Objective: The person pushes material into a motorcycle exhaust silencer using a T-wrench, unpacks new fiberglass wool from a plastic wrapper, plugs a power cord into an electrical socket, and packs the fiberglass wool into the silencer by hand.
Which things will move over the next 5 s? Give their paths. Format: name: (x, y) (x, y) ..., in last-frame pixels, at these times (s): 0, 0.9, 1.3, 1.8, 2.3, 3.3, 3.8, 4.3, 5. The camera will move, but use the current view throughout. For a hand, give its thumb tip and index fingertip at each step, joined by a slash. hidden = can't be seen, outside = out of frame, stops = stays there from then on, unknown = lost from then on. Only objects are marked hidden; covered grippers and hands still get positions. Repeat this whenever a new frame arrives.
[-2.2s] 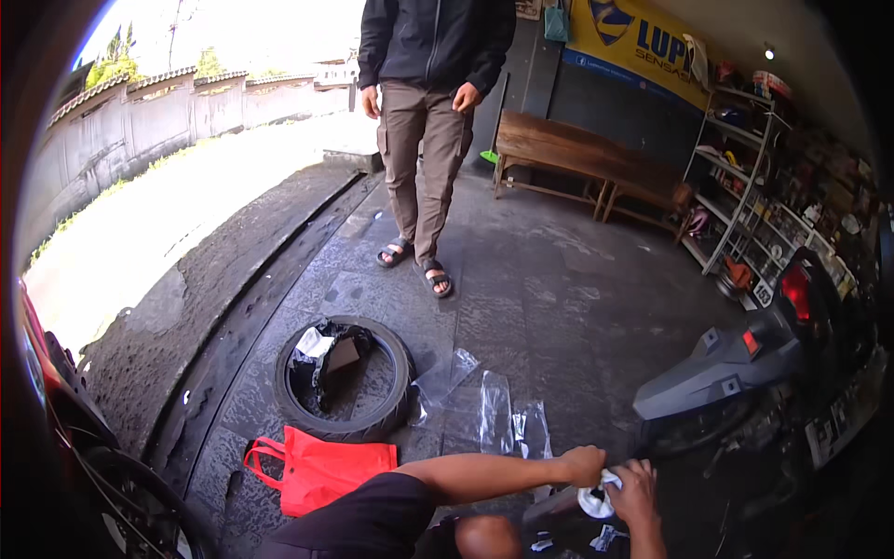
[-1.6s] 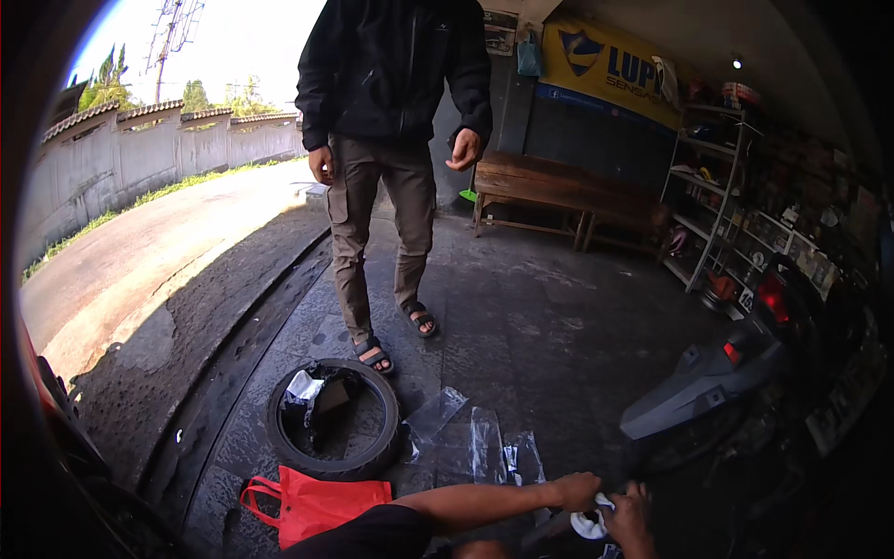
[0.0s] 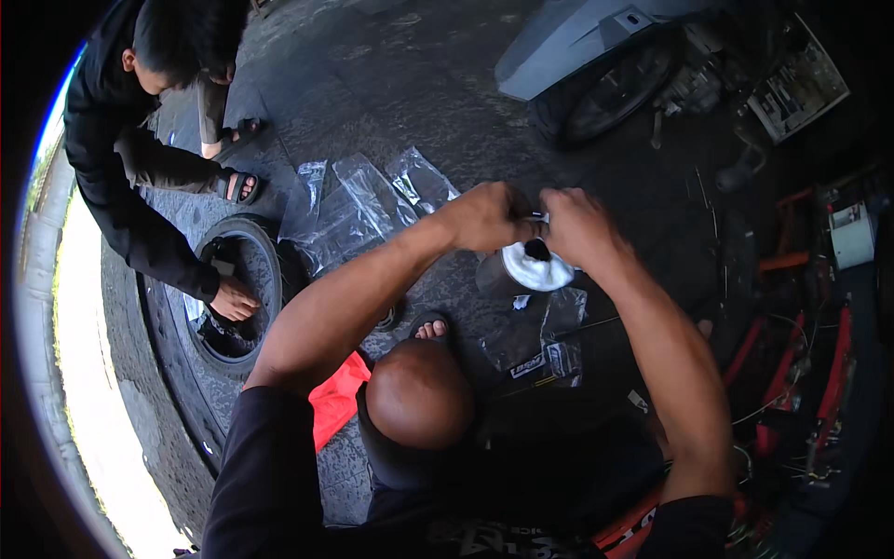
white fiberglass wool: (538, 266) (536, 239) (546, 242) (552, 248) (549, 250) (536, 260) (533, 277) (525, 244) (530, 208)
metal exhaust silencer canister: (501, 277) (500, 273) (505, 271) (511, 275) (509, 277) (504, 282) (507, 292) (502, 274) (499, 257)
left hand: (525, 230)/(525, 221) (512, 223)/(511, 206) (528, 223)/(527, 204) (545, 229)/(541, 213) (538, 226)/(535, 209) (524, 231)/(526, 218) (527, 239)/(523, 226) (516, 211)/(508, 203) (502, 210)/(508, 200)
right hand: (549, 221)/(550, 211) (552, 229)/(558, 220) (554, 219)/(560, 213) (560, 233)/(559, 212) (565, 229)/(566, 218) (544, 235)/(551, 225) (543, 244)/(552, 230) (540, 279)/(547, 237) (525, 257)/(531, 237)

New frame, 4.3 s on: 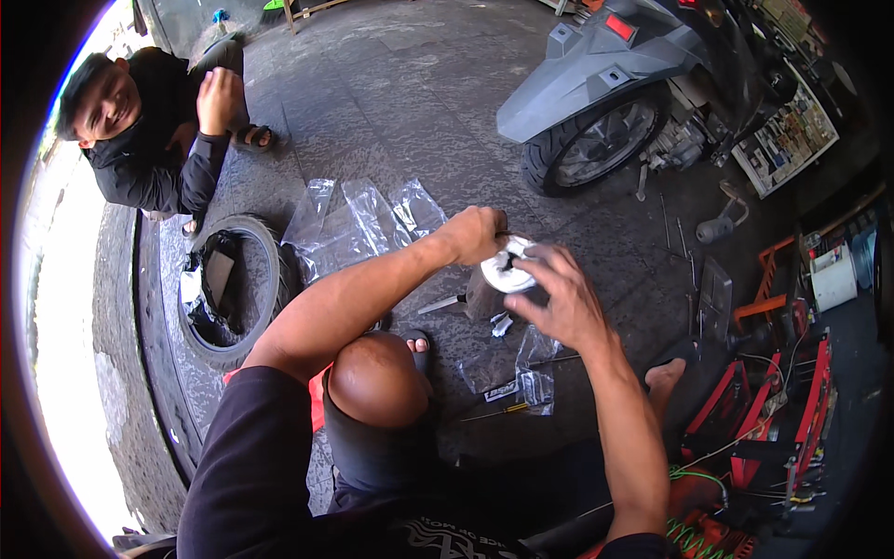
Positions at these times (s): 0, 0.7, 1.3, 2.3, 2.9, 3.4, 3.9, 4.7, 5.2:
white fiberglass wool: (507, 267) (513, 235) (516, 241) (511, 273) (516, 269) (522, 287) (544, 296) (538, 288) (526, 283)
metal exhaust silencer canister: (485, 295) (483, 275) (504, 271) (502, 293) (509, 290) (514, 306) (531, 318) (529, 308) (517, 306)
left hand: (502, 240)/(496, 233) (489, 235)/(495, 227) (497, 280)/(491, 253) (487, 308)/(489, 284) (488, 300)/(492, 277) (496, 316)/(495, 287) (505, 325)/(513, 291) (511, 322)/(515, 293) (507, 315)/(495, 290)
right hand: (516, 294)/(525, 258) (505, 277)/(512, 260) (512, 288)/(512, 259) (522, 269)/(517, 246) (521, 263)/(524, 245) (532, 263)/(537, 247) (541, 272)/(552, 261) (552, 270)/(563, 253) (540, 271)/(554, 279)

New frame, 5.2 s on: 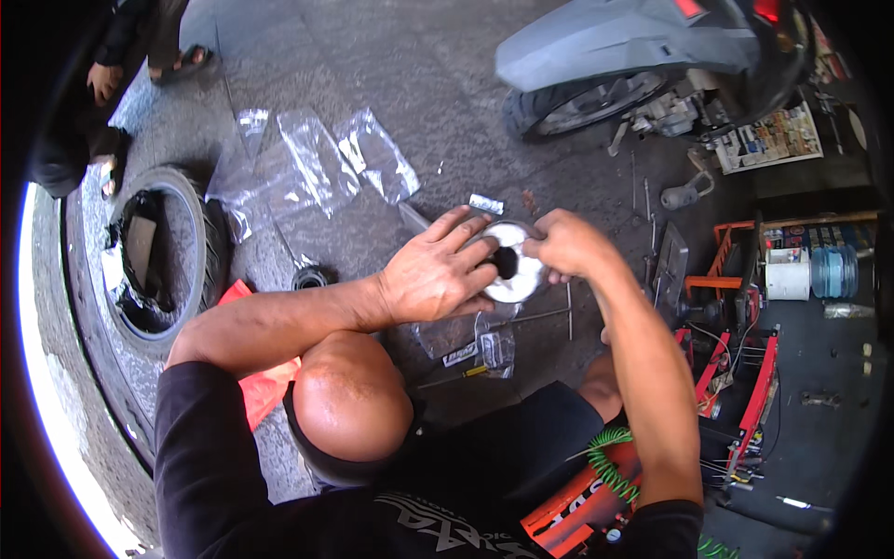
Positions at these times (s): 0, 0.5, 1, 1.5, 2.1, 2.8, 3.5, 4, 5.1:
white fiberglass wool: (511, 263) (508, 269) (490, 259) (485, 258) (498, 238) (502, 257) (517, 243) (502, 248) (510, 240)
metal exhaust silencer canister: (499, 289) (489, 283) (466, 275) (467, 271) (472, 259) (475, 271) (474, 281) (467, 280) (497, 262)
left hand: (492, 305)/(478, 275) (490, 257)/(492, 228) (483, 260)/(484, 235) (475, 268)/(479, 226) (481, 261)/(484, 218) (484, 272)/(489, 229) (492, 261)/(505, 214) (484, 269)/(500, 221) (489, 291)/(473, 247)
right hand: (525, 246)/(537, 254) (517, 238)/(525, 251) (505, 238)/(509, 253) (496, 233)/(501, 253) (511, 236)/(508, 235) (500, 235)/(510, 237) (512, 281)/(521, 261) (497, 290)/(502, 269) (498, 292)/(507, 276)

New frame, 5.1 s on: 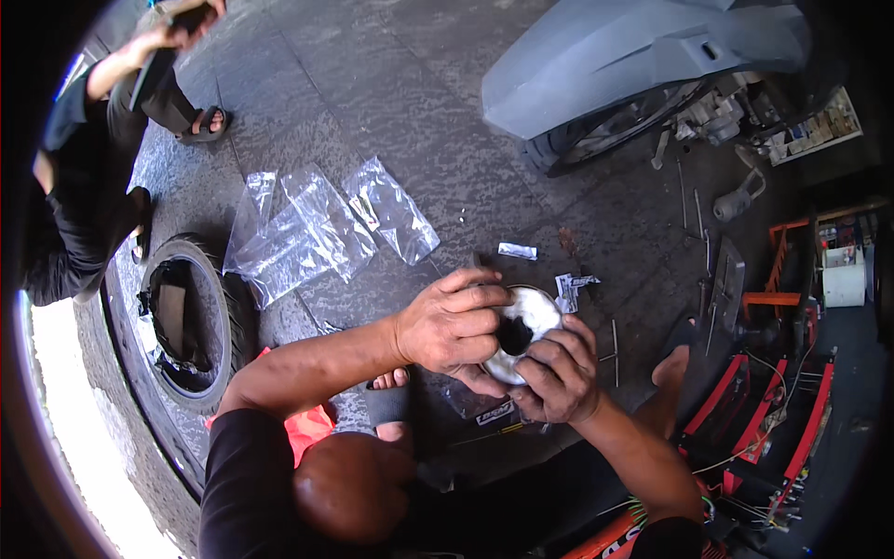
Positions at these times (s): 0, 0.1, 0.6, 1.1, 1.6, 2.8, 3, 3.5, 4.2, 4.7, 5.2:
white fiberglass wool: (525, 327) (534, 324) (545, 325) (525, 323) (522, 325) (532, 318) (528, 325) (532, 328) (523, 324) (520, 324) (511, 322)
metal exhaust silencer canister: (510, 355) (517, 354) (529, 355) (512, 348) (509, 352) (515, 346) (513, 352) (519, 351) (509, 350) (507, 356) (488, 356)
left hand: (500, 389)/(479, 343) (511, 378)/(491, 341) (508, 382)/(501, 342) (495, 384)/(507, 333) (492, 384)/(496, 337) (502, 381)/(513, 353) (495, 369)/(504, 353) (494, 370)/(518, 355) (492, 375)/(511, 354) (489, 379)/(497, 352) (471, 374)/(476, 349)
right hand: (510, 389)/(522, 369) (523, 385)/(537, 361) (529, 382)/(550, 353) (528, 372)/(540, 347) (528, 378)/(536, 346) (537, 382)/(535, 356) (546, 338)/(553, 302) (544, 291)/(555, 274) (550, 357)/(552, 337) (534, 372)/(542, 341) (518, 377)/(516, 353)

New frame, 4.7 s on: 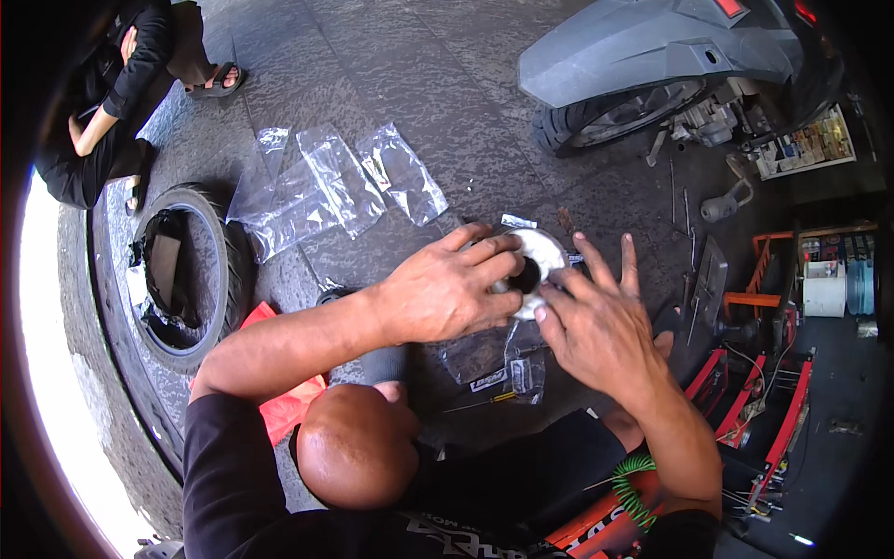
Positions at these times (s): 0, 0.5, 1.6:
metal exhaust silencer canister: (520, 298) (501, 300) (491, 296)
left hand: (502, 320)/(511, 294) (484, 316)/(492, 289) (518, 316)/(548, 246)
right hand: (545, 311)/(550, 287) (525, 324)/(526, 298) (565, 318)/(577, 294)

